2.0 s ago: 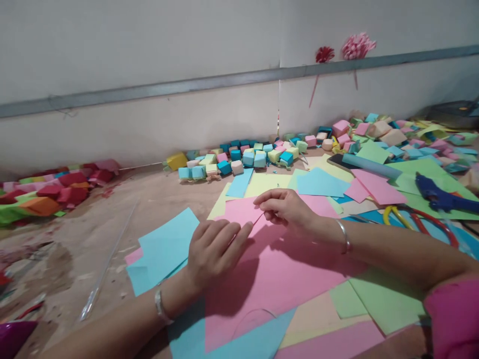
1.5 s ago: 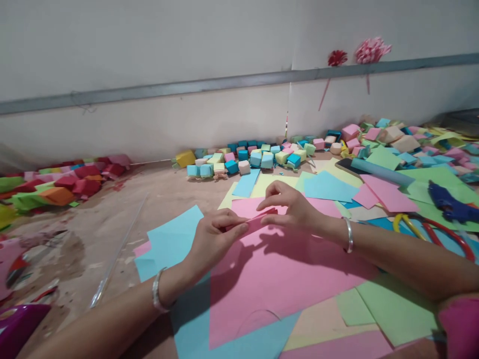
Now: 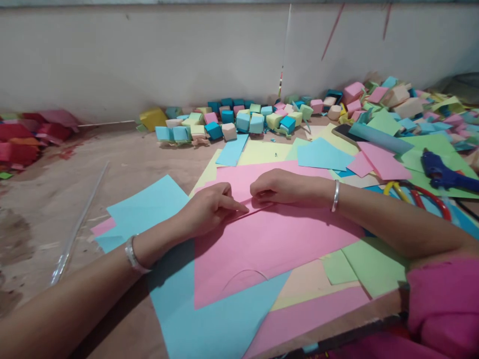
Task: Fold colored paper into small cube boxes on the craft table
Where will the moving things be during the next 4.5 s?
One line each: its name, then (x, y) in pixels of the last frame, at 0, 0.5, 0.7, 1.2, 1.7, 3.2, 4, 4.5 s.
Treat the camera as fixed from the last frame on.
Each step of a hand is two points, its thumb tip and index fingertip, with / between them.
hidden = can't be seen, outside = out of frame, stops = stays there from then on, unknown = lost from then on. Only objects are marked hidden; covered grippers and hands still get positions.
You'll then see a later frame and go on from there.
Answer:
small folded pink paper: (249, 208) (253, 204) (257, 204) (259, 203) (260, 199) (244, 214) (251, 211) (245, 203)
left hand: (238, 207)/(248, 214) (236, 215)/(244, 221) (237, 215)/(252, 215) (233, 216)/(268, 207) (240, 218)/(268, 206) (215, 240)/(216, 249) (257, 252)/(242, 214) (245, 218)/(245, 210)
right hand: (263, 200)/(272, 202) (259, 202)/(266, 204) (261, 199)/(266, 204) (267, 195)/(269, 201) (265, 195)/(264, 199) (274, 221)/(279, 231) (269, 224)/(279, 229) (263, 202)/(262, 204)

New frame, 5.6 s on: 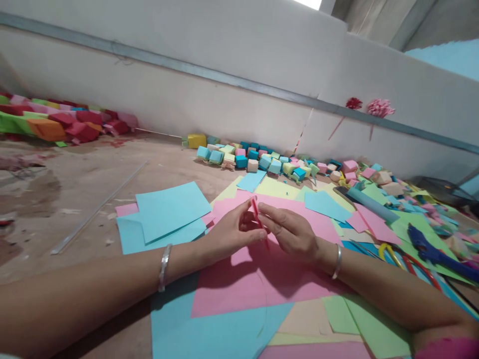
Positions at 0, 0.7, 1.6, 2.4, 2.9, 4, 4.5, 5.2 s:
small folded pink paper: (257, 216) (259, 218) (256, 206) (257, 218) (258, 214) (259, 217) (257, 217) (260, 222)
left hand: (269, 233)/(267, 207) (266, 232)/(271, 208) (252, 219)/(254, 201) (254, 235)/(248, 237) (243, 230)/(242, 237) (247, 224)/(250, 211) (232, 226)/(247, 213) (246, 225)/(254, 226)
right hand: (271, 231)/(258, 217) (276, 220)/(261, 212) (265, 227)/(249, 223) (280, 236)/(277, 240) (273, 231)/(276, 239) (269, 230)/(272, 221) (276, 226)/(277, 221) (281, 225)/(272, 227)

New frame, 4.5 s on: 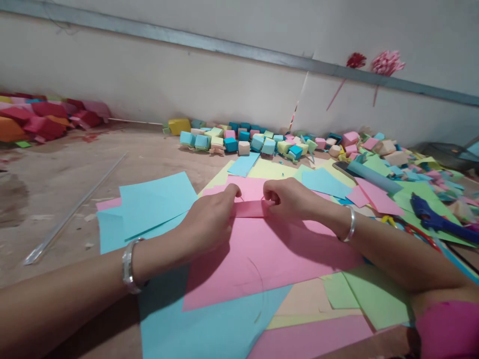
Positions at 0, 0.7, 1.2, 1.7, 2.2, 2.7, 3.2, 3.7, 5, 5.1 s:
small folded pink paper: (249, 202) (252, 207) (251, 207) (258, 209) (256, 207) (256, 206) (256, 208) (257, 208) (256, 204) (256, 202)
left hand: (222, 215)/(238, 199) (238, 213)/(247, 212) (238, 209)/(239, 217) (238, 216)/(234, 223) (228, 216)/(224, 224) (222, 213)/(234, 215) (236, 213)/(238, 216) (246, 239)/(241, 232) (243, 213)/(242, 198) (243, 213)/(242, 198)
right hand: (270, 210)/(270, 204) (275, 208)/(266, 212) (267, 202)/(265, 210) (286, 200)/(285, 202) (288, 201)/(288, 205) (283, 203)/(284, 208) (276, 212)/(283, 207) (277, 212)/(282, 208) (271, 213)/(276, 209) (276, 213)/(280, 207)

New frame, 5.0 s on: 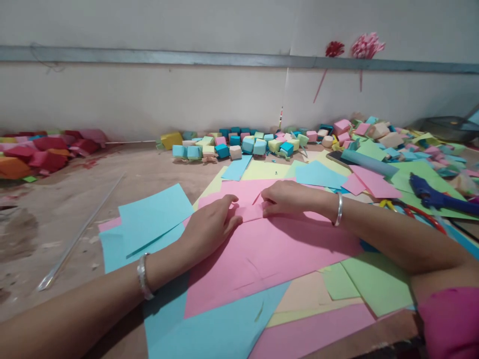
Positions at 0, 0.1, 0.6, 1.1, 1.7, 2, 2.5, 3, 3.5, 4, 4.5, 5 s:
small folded pink paper: (250, 206) (250, 204) (254, 204) (252, 206) (249, 209) (248, 209) (250, 210) (261, 214) (253, 218) (243, 219) (250, 213) (249, 208)
left hand: (238, 217)/(237, 203) (238, 217)/(236, 203) (243, 223)/(262, 221) (236, 234)/(240, 237) (218, 249)/(223, 254) (214, 254)/(217, 265) (215, 249)/(218, 259) (248, 240)/(253, 220) (258, 239)/(257, 221) (228, 215)/(233, 215) (245, 226)/(246, 220) (235, 212)/(234, 220)
right hand: (266, 213)/(272, 208) (271, 213)/(275, 207) (278, 211)/(281, 208) (273, 237)/(280, 237) (277, 241)/(274, 238) (290, 246)/(288, 250) (294, 245)/(290, 251) (276, 195)/(270, 198) (260, 208)/(259, 214) (259, 200)/(259, 206) (265, 215)/(271, 223) (268, 205)/(271, 212)

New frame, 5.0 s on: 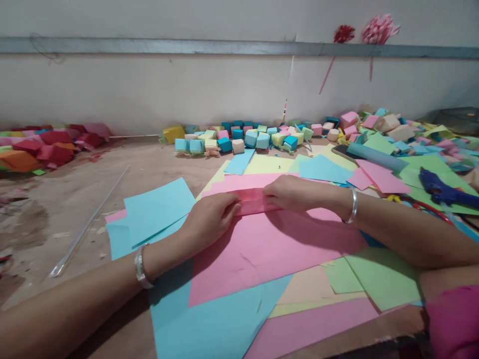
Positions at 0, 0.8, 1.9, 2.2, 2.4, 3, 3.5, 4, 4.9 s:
small folded pink paper: (251, 201) (247, 200) (253, 201) (251, 203) (249, 201) (250, 195) (251, 192) (257, 193) (257, 193)
thin pale green paper sliver: (259, 276) (259, 276) (259, 276) (259, 276) (259, 276) (259, 276) (259, 276) (275, 302) (301, 333)
left hand: (237, 205)/(237, 214) (238, 209)/(235, 207) (243, 226)/(253, 218) (220, 225)/(221, 235) (212, 226)/(212, 238) (206, 204)/(209, 209) (219, 193)/(221, 196) (217, 192)/(222, 189) (223, 193)/(224, 192)
right hand: (271, 199)/(274, 206) (264, 203)/(265, 199) (295, 234)/(293, 239) (294, 232)/(293, 238) (293, 229)/(295, 239) (292, 228)/(294, 239) (267, 237)/(269, 242) (267, 292)/(259, 294) (275, 297)/(275, 304)

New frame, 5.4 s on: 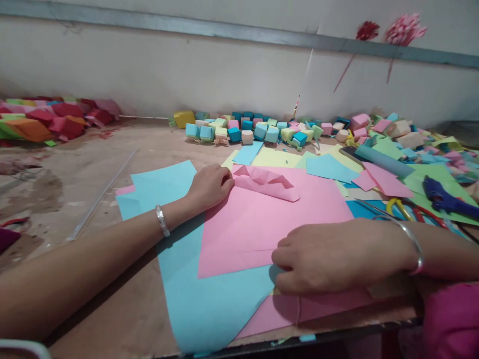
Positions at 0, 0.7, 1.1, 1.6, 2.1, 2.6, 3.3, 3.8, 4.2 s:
small folded pink paper: (265, 183) (263, 184) (250, 182) (250, 180) (250, 180) (256, 182) (254, 187) (254, 176) (231, 175)
left hand: (230, 180)/(229, 183) (230, 180)/(228, 184) (232, 180)/(230, 187) (233, 184)/(230, 179) (235, 174)/(236, 173) (246, 193)/(249, 177) (239, 191)/(243, 186) (232, 169)/(230, 152) (252, 181)/(250, 171)

